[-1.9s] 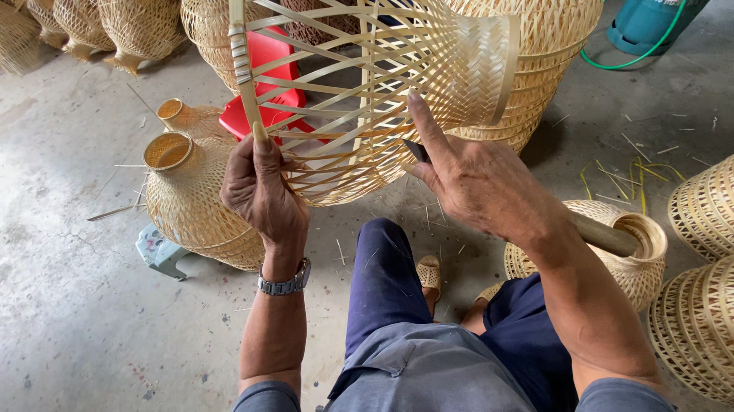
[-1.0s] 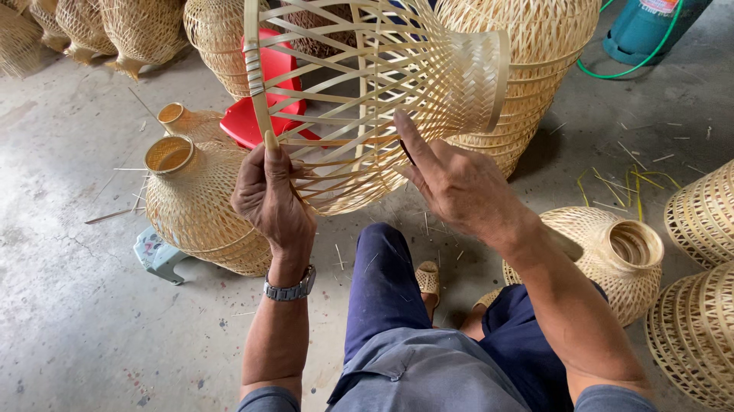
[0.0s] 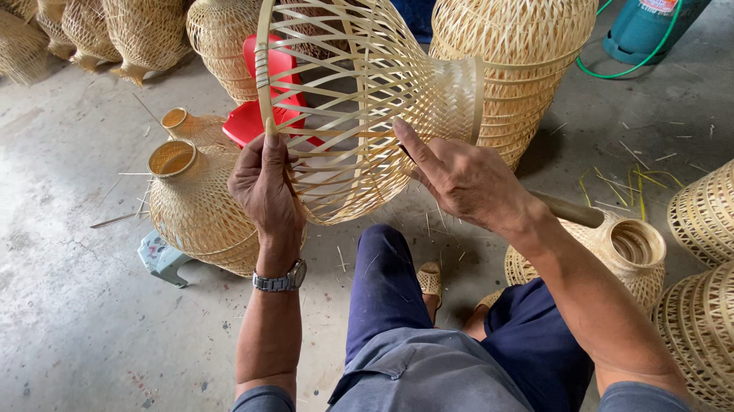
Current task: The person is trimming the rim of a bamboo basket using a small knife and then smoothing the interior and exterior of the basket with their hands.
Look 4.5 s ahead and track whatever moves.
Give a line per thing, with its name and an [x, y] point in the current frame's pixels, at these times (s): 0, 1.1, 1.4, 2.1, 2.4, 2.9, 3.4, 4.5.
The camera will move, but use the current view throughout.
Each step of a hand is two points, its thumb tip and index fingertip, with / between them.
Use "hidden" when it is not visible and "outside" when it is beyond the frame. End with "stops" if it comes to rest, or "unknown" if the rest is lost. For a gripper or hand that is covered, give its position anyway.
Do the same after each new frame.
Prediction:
open-weave bamboo basket: [365, 105] [387, 117] [383, 116] [385, 102] [384, 100] [380, 99] [382, 104] [375, 78]
wooden-handled knife: [553, 207] [564, 187] [563, 199] [416, 161] [418, 159] [600, 210] hidden [422, 137]
left hand: [269, 138]/[279, 133] [291, 81]/[300, 86] [291, 74]/[303, 81] [294, 70]/[303, 74] [296, 72]/[304, 72] [300, 76]/[308, 74] [291, 79]/[301, 82] [251, 91]/[263, 85]
right hand: [409, 176]/[401, 122] [420, 176]/[384, 144] [423, 163]/[398, 136] [416, 176]/[420, 146] [412, 171]/[416, 146] [416, 165]/[427, 148] [402, 168]/[397, 122] [411, 151]/[424, 125]

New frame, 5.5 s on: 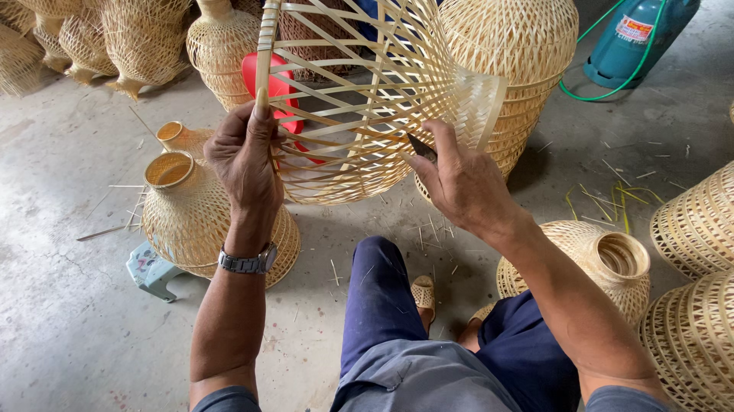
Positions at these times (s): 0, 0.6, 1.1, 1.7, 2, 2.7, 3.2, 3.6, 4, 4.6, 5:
wooden-handled knife: [421, 148] [484, 207] [541, 260] [563, 240] [562, 239] [475, 251] [409, 179] hidden hidden hidden hidden
left hand: [260, 108]/[271, 102] [254, 116]/[267, 112] [234, 118]/[244, 114] [238, 112]/[250, 105] [236, 115]/[248, 106] [242, 116]/[249, 109] [236, 114]/[247, 111] [245, 116]/[257, 113] [247, 118]/[256, 115] [253, 125]/[263, 121] [260, 136]/[269, 133]
right hand: [411, 161]/[427, 124] [421, 150]/[427, 112] [540, 138]/[592, 94] [415, 173]/[436, 104] [408, 175]/[424, 106] [370, 248]/[346, 225] [400, 194]/[411, 143] [397, 171]/[402, 124] [373, 213]/[365, 175] [397, 166]/[404, 123] [403, 184]/[401, 146]

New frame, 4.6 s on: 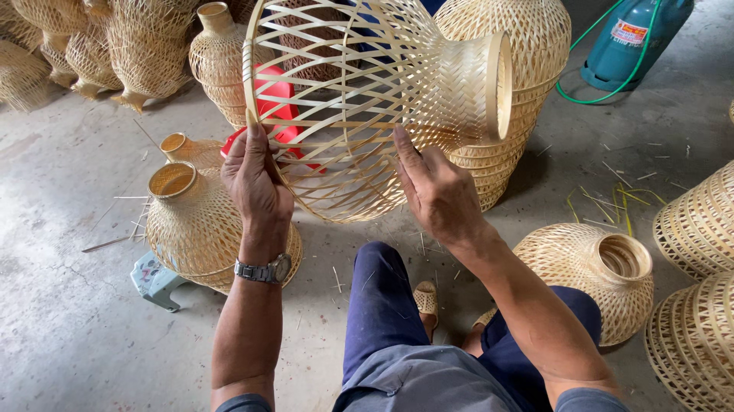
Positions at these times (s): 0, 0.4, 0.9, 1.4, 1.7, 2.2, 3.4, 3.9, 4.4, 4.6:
open-weave bamboo basket: [369, 97] [375, 104] [370, 97] [371, 102] [365, 102] [385, 115] [393, 134] [391, 134] [414, 140] [421, 143]
wooden-handled knife: hidden hidden [455, 261] [446, 259] [447, 259] [406, 191] hidden [533, 231] [536, 249] [532, 245]
left hand: [250, 131]/[260, 127] [257, 142]/[267, 138] [264, 144]/[274, 141] [266, 150]/[277, 144] [268, 154]/[277, 148] [292, 157]/[301, 151] [325, 172]/[333, 164] [310, 172]/[317, 163] [312, 179]/[322, 171] [318, 182]/[333, 174]
right hand: [392, 169]/[398, 127] [398, 186]/[396, 149] [404, 177]/[427, 125] [403, 168]/[409, 128] [401, 166]/[401, 136] [399, 202]/[392, 168] [388, 162]/[377, 126] [551, 115]/[560, 79] [527, 180]/[522, 185] [516, 185]/[520, 186]

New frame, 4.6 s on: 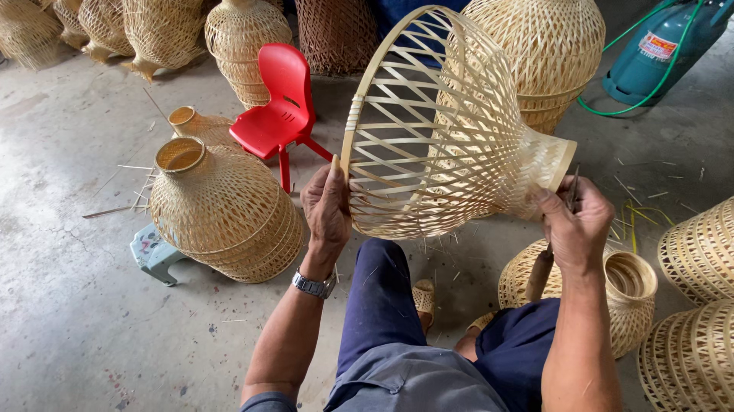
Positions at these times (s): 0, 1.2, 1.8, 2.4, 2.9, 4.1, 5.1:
open-weave bamboo basket: [445, 137] [458, 156] [462, 154] [467, 157] [469, 156] [467, 158] [473, 148]
wooden-handled knife: [548, 252] [558, 264] [559, 266] [559, 271] [563, 274] [560, 274] [557, 265]
left hand: [335, 169]/[350, 162] [353, 157]/[366, 142] [368, 160]/[370, 144] [374, 166]/[375, 151] [373, 158]/[379, 153] [370, 162]/[372, 152] [364, 155]/[374, 149]
right hand: [539, 189]/[542, 190] [553, 211]/[554, 212] [552, 222]/[556, 230] [558, 225]/[560, 233] [559, 228]/[562, 232] [541, 232]/[550, 238] [537, 239]/[540, 239]

